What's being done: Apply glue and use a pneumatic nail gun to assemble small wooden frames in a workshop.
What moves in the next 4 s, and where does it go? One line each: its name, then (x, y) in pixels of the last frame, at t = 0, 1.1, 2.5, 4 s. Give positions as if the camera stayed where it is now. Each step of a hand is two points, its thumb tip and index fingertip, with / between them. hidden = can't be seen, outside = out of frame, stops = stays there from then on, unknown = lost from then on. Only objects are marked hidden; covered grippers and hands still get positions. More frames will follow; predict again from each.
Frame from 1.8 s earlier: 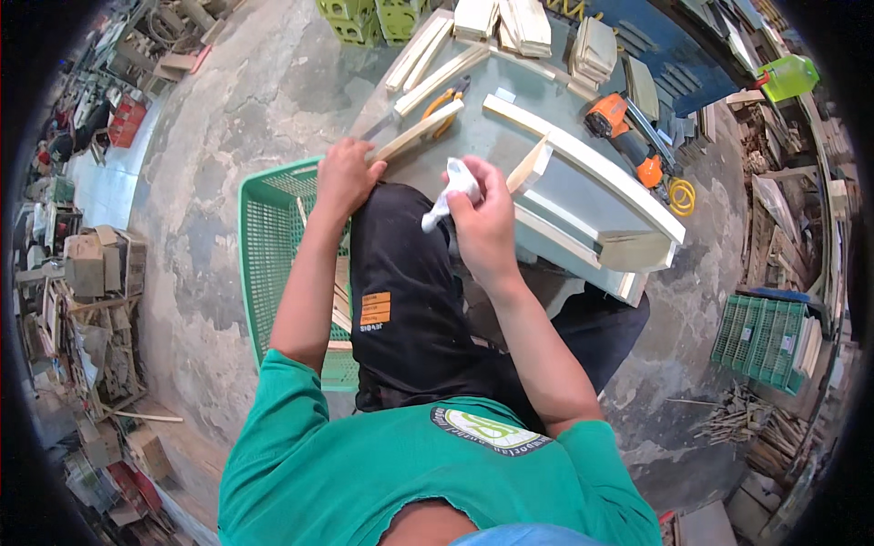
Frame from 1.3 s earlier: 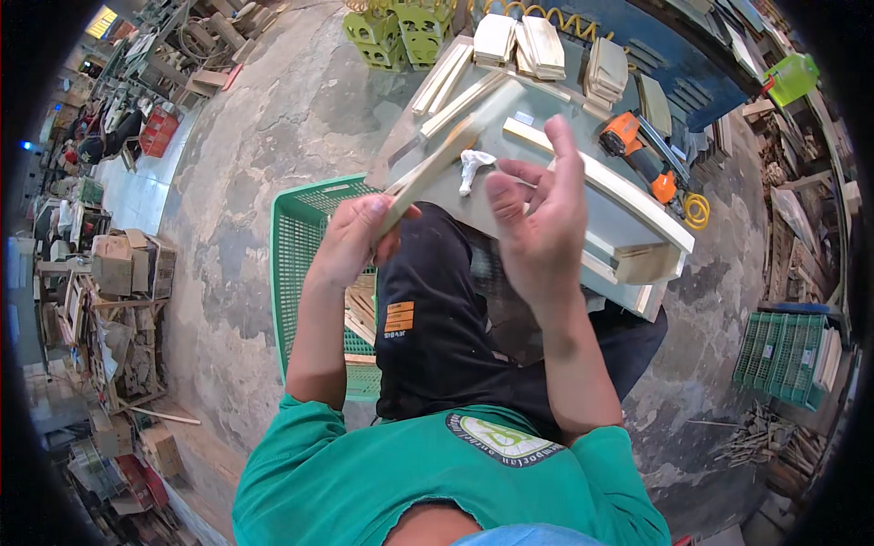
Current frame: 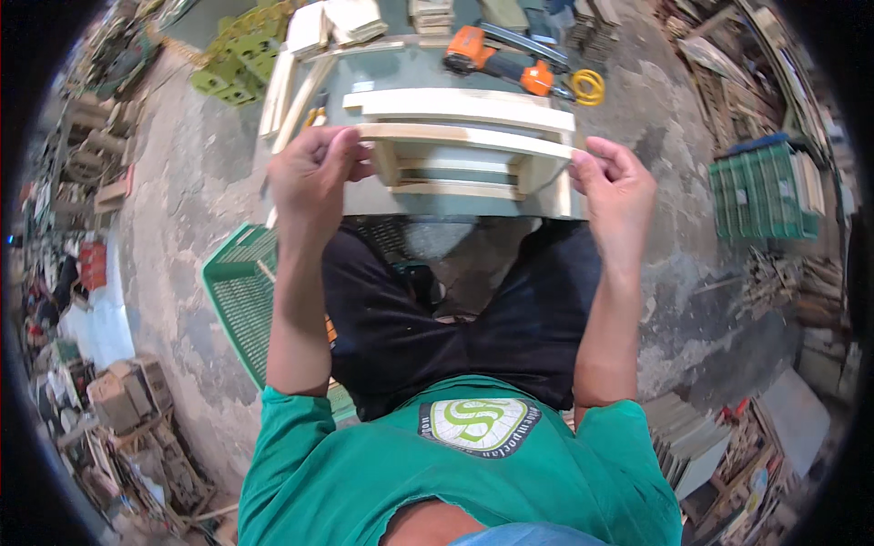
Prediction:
pale wooden slat: (467, 136) (468, 139) (469, 144) (504, 146)
left hand: (351, 129)/(359, 136) (365, 134)/(364, 149) (353, 148)/(351, 138) (500, 164)/(511, 131)
right hand: (577, 152)/(582, 143) (571, 151)/(577, 142) (573, 176)/(577, 155) (573, 175)/(581, 154)

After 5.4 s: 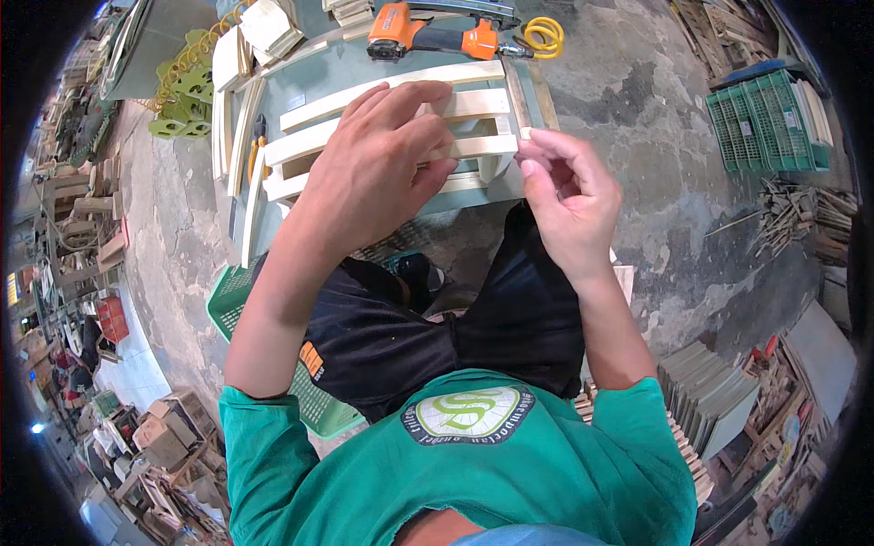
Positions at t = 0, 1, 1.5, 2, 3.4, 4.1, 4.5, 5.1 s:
pale wooden slat: (462, 147) (458, 152) (459, 161) (462, 149) (316, 181) (470, 147) (383, 164) (332, 170)
small wooden frame assembly: (464, 134) (464, 134) (464, 134) (464, 134) (464, 134) (464, 134) (464, 134) (417, 123)
orange pneumatic nail gun: (434, 35) (434, 35) (432, 28) (671, 90) (601, 205) (615, 90) (471, 43) (290, 120)
left hand: (435, 163)/(436, 142) (432, 168)/(435, 144) (440, 175)/(447, 143) (446, 160)/(446, 133) (457, 156)/(452, 131) (447, 156)/(444, 126) (288, 223)/(268, 218) (333, 193)/(300, 184)
right hand: (527, 166)/(531, 137) (457, 40)/(464, 13) (445, 47)/(430, 10) (664, 86)/(664, 118) (606, 255)/(611, 299) (607, 71)/(621, 124) (480, 67)/(468, 25) (337, 146)/(314, 120)

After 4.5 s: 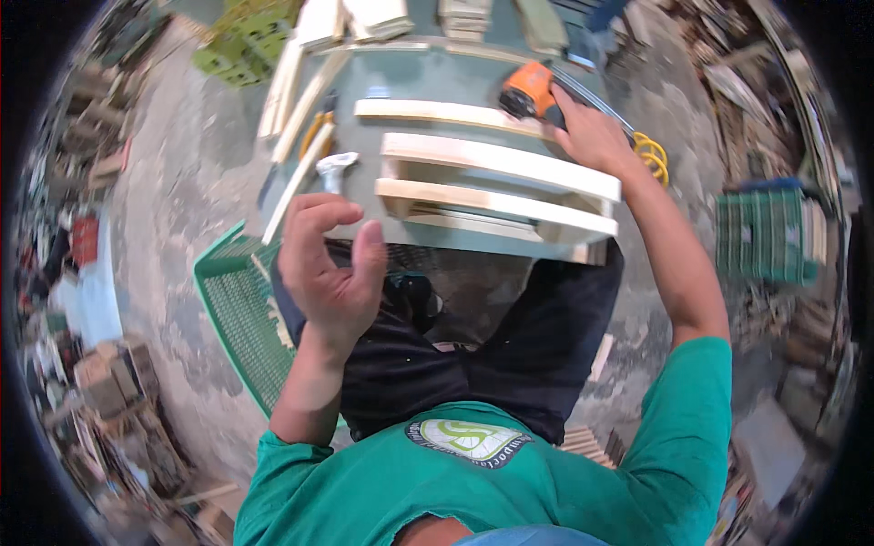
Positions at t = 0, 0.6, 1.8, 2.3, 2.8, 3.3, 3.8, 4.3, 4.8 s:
pale wooden slat: (497, 203) (440, 188) (449, 186) (465, 188) (470, 189) (465, 195) (498, 201) (498, 197) (488, 190)
small wooden frame assembly: (492, 188) (445, 179) (454, 171) (473, 177) (475, 178) (471, 179) (488, 181) (486, 184) (469, 178)
orange pneumatic nail gun: (557, 104) (441, 125) (441, 125) (441, 125) (441, 125) (441, 125) (542, 107) (663, 142) (177, 375)
left hand: (372, 224)/(354, 212) (411, 205)/(386, 186) (413, 204)/(395, 187) (410, 206)/(394, 187) (412, 206)/(392, 190) (411, 208)/(393, 195) (411, 209)/(393, 193) (409, 204)/(391, 191) (413, 200)/(396, 186)
right hand: (555, 128)/(558, 85) (468, 171)/(461, 136) (472, 216)/(454, 196) (498, 213)/(482, 203) (494, 213)/(480, 205) (502, 225)/(489, 205) (565, 144)/(564, 88) (675, 169)/(667, 125) (534, 382)/(515, 399)

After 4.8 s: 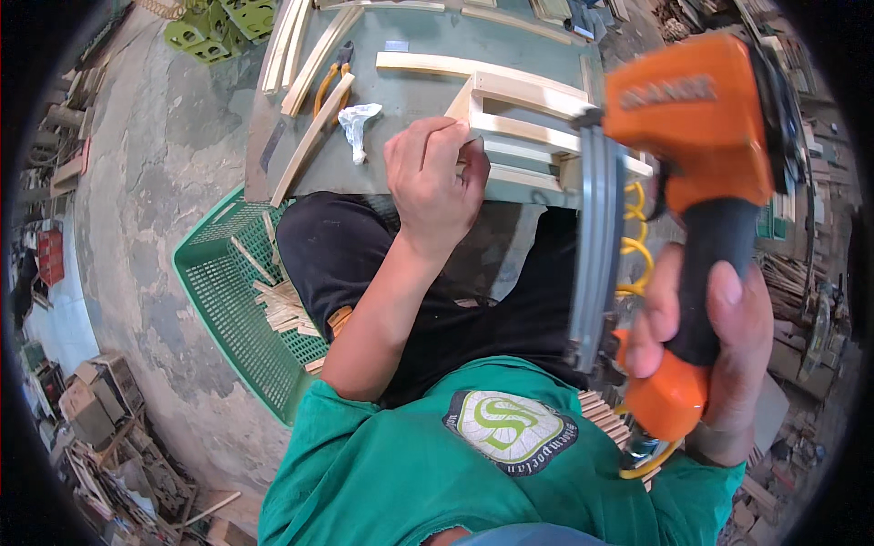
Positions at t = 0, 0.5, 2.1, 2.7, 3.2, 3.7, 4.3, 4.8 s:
small white glue bag: (356, 126) (356, 126) hidden hidden (356, 119) (342, 129) (526, 144) (513, 105)
pale wooden slat: (553, 138) (565, 138) (559, 144) (556, 141) (554, 138) (535, 148) (478, 140) (478, 140)
small wooden frame assembly: (535, 126) (487, 102) (557, 132) (603, 57) (552, 96) (534, 101) (492, 71) (492, 71)
orange pneumatic nail gun: (690, 218) (562, 168) (590, 55) (540, 44) stops
left hand: (471, 145)/(466, 128) (477, 145)/(472, 132) (497, 152)/(502, 81) (552, 61)/(508, 0) (359, 136)/(335, 114) (345, 153)/(343, 151) (427, 201)/(421, 188) (338, 199)/(329, 191)
right hand: (731, 245)/(667, 292) (653, 148)/(592, 287) (593, 84)/(595, 42) (630, 77)/(610, 52) (603, 81)/(587, 38) (558, 97)/(555, 49) (495, 120)/(490, 105) (482, 89)/(482, 82)

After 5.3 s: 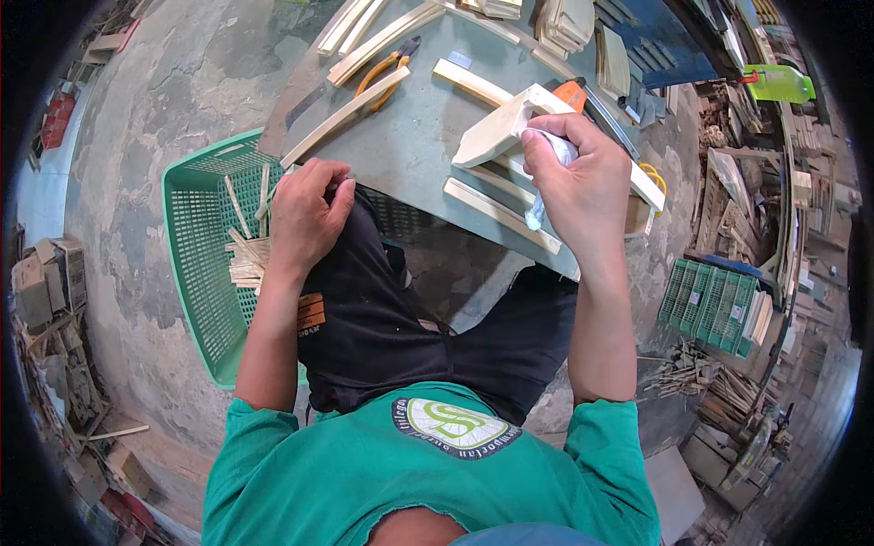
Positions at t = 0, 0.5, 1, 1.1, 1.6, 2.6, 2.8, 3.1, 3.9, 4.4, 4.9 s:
small white glue bag: (552, 161) (551, 163) (549, 167) (571, 178) (653, 259) (559, 284) (446, 233) (400, 163) stops
pale wooden slat: (343, 113) (343, 113) (343, 113) (343, 113) (343, 113) (343, 113) (343, 113) (372, 93) (591, 224) (594, 172) (588, 173)
right hand: (529, 137)/(532, 130) (527, 138)/(529, 131) (531, 147)/(534, 140) (558, 163)/(562, 154) (654, 236)/(652, 235) (557, 268)/(568, 258) (480, 271)/(495, 249) (488, 291)/(495, 279) (643, 247)/(641, 226) (641, 219)/(628, 214) (643, 221)/(631, 218)

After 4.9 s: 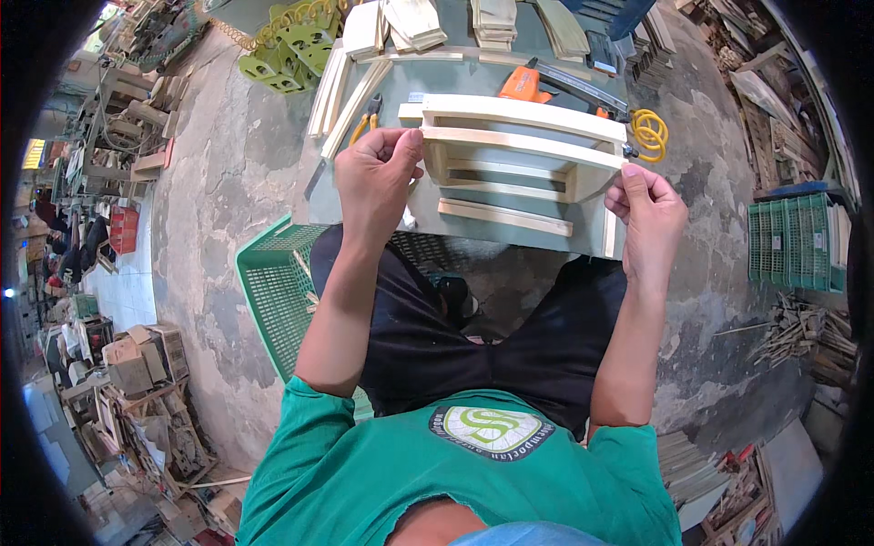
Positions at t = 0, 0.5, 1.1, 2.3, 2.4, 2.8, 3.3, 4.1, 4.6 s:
pale wooden slat: (524, 142) (526, 143) (529, 144) (577, 152) (593, 156) (589, 157) (586, 159) (596, 161) (596, 166)
left hand: (417, 130)/(419, 137) (421, 130)/(421, 145) (411, 145)/(415, 125) (562, 170)/(561, 143) (575, 166)/(585, 143) (564, 164)/(572, 147) (562, 169)/(568, 151) (570, 166)/(577, 150) (571, 169)/(578, 156)
right hand: (629, 164)/(619, 168) (632, 165)/(621, 169) (619, 180)/(621, 157) (617, 177)/(617, 161) (615, 177)/(616, 162) (608, 180)/(613, 164) (613, 189)/(627, 160) (621, 197)/(632, 166) (623, 197)/(635, 169)

